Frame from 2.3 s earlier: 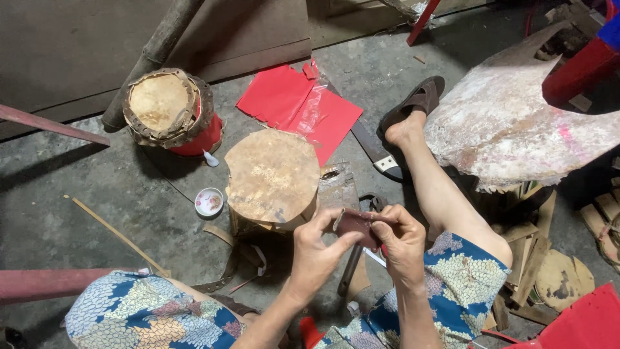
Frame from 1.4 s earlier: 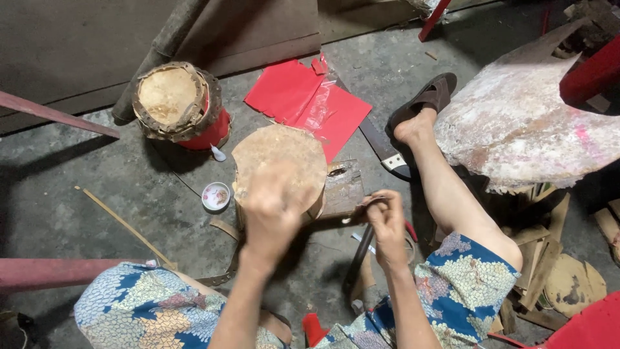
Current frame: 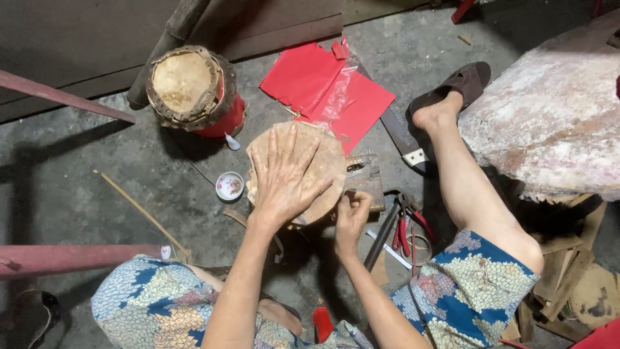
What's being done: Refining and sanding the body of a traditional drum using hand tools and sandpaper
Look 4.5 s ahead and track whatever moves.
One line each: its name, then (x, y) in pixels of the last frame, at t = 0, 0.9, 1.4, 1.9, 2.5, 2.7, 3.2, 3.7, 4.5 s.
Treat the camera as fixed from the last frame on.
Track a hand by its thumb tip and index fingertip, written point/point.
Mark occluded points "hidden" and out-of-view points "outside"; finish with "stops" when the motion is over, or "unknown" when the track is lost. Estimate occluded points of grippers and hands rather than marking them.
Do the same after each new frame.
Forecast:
folded maroon sandpaper: (348, 195) (347, 197) (342, 202) (339, 209) (345, 200) (342, 206) (343, 200) (359, 187) (347, 182)
left hand: (331, 182)/(315, 143) (332, 182)/(318, 143) (331, 183)/(318, 144) (331, 183)/(317, 144) (333, 185)/(318, 144) (333, 185)/(318, 145) (333, 186)/(317, 145) (292, 165)/(275, 139) (282, 168)/(247, 143)
right hand: (348, 192)/(353, 194) (346, 196)/(352, 196) (343, 202)/(349, 203) (338, 208)/(344, 211) (340, 210)/(344, 202) (338, 211)/(347, 206) (339, 212)/(343, 204) (358, 197)/(363, 187) (346, 194)/(343, 173)

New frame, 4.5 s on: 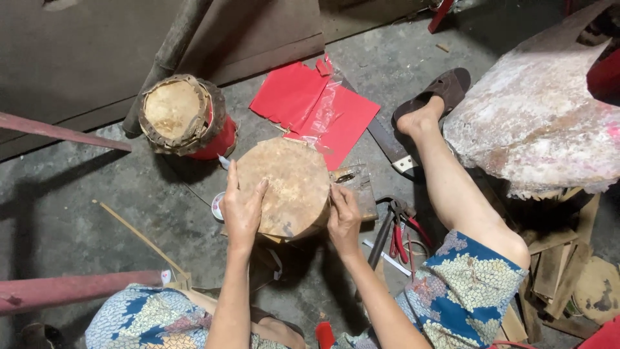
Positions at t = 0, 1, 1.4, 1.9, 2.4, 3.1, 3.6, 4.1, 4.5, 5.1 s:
folded maroon sandpaper: (333, 192) (361, 182) (323, 163) (314, 147) (338, 206) (318, 219) (317, 218) (319, 225) (321, 218) (324, 214)
left hand: (267, 182)/(231, 160) (265, 178)/(223, 159) (243, 182)/(237, 161) (246, 193)/(225, 177) (297, 187)/(283, 157) (300, 193)/(292, 167) stops
right hand: (333, 204)/(328, 183) (366, 190)/(366, 174) (322, 176)/(324, 155) (317, 157)/(313, 139) (336, 218)/(342, 202) (318, 226)/(320, 225) (312, 223)/(312, 228) (319, 228)/(319, 229) (320, 222)/(321, 220) (325, 221)/(323, 222)

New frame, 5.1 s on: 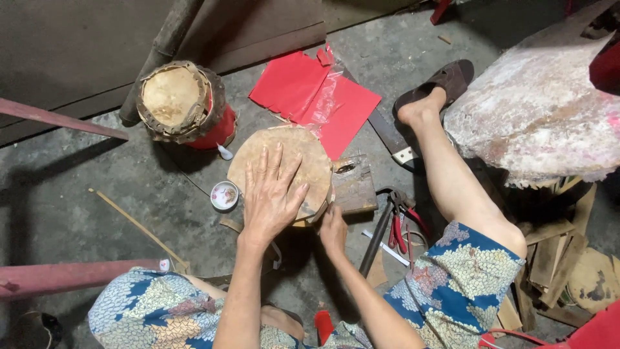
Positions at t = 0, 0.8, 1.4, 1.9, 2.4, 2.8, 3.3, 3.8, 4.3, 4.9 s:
wooden drum with tan hide head: (280, 174) (276, 178) (273, 180) (278, 182) (276, 190) (285, 169) stops
folded maroon sandpaper: (326, 207) (327, 222) (342, 200) (340, 191) (331, 172) (357, 179) (341, 183) (337, 186) (338, 201) (348, 181)
left hand: (307, 186)/(299, 159) (306, 187)/(294, 162) (212, 199)/(232, 183) (230, 242)/(248, 222) (246, 256)/(263, 231) (236, 186)/(227, 177) (295, 178)/(272, 155) (313, 184)/(297, 157) stops
right hand: (327, 214)/(326, 214) (329, 219)/(332, 218) (349, 201)/(339, 184) (347, 194)/(346, 181) (337, 172)/(338, 163) (363, 179)/(373, 172) (344, 177)/(344, 178) (333, 185)/(337, 174) (333, 200)/(342, 194) (348, 176)/(349, 171)

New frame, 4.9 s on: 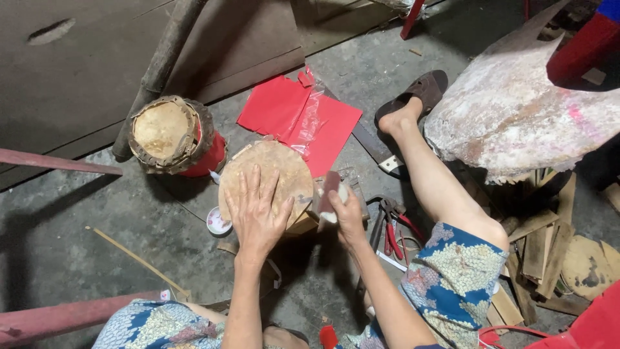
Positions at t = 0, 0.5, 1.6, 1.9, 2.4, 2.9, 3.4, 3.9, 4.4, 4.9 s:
folded maroon sandpaper: (329, 193) (320, 199) (318, 191) (331, 193) (326, 190) (320, 191) (317, 197) (325, 218) (330, 202) (329, 200)
right hand: (328, 188)/(331, 183) (315, 196)/(317, 196) (317, 192)/(317, 181) (332, 191)/(334, 181) (329, 188)/(331, 176) (315, 194)/(317, 181) (321, 208)/(320, 200) (326, 220)/(325, 212) (333, 205)/(331, 198) (328, 205)/(345, 179)

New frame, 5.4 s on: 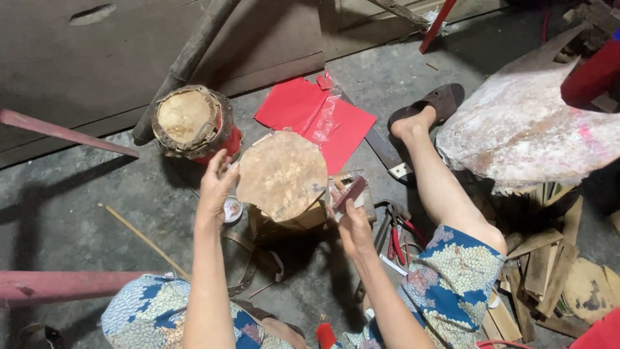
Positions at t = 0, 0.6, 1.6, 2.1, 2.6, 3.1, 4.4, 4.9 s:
folded maroon sandpaper: (350, 194) (342, 184) (332, 220) (349, 184) (369, 185) (339, 218) (339, 200) (344, 189)
left hand: (240, 164)/(224, 150) (244, 172)/(242, 161) (255, 169)/(241, 162) (246, 172)/(240, 164) (260, 179)/(240, 172) (262, 179)/(244, 171) stops
right hand: (348, 196)/(344, 184) (343, 190)/(338, 178) (325, 220)/(328, 227) (345, 185)/(338, 182) (362, 182)/(363, 174) (330, 221)/(328, 230) (334, 209)/(336, 217) (339, 200)/(340, 210)

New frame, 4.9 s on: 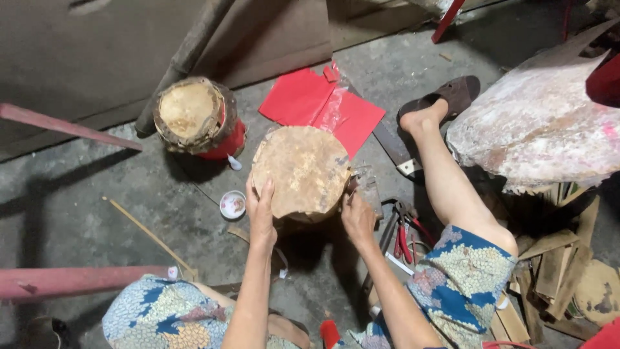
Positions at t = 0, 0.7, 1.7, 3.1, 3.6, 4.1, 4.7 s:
folded maroon sandpaper: (351, 186) (350, 187) (366, 187) (377, 173) (379, 176) (363, 182) (349, 193)
left hand: (273, 178)/(255, 167) (276, 176)/(256, 166) (271, 175)/(252, 165) (262, 174)/(245, 157) (326, 178)/(318, 151) stops
right hand: (346, 197)/(347, 206) (346, 194)/(346, 207) (360, 190)/(363, 202) (375, 172)/(366, 154) (375, 182)/(377, 171) (364, 184)/(368, 174) (345, 196)/(348, 185)

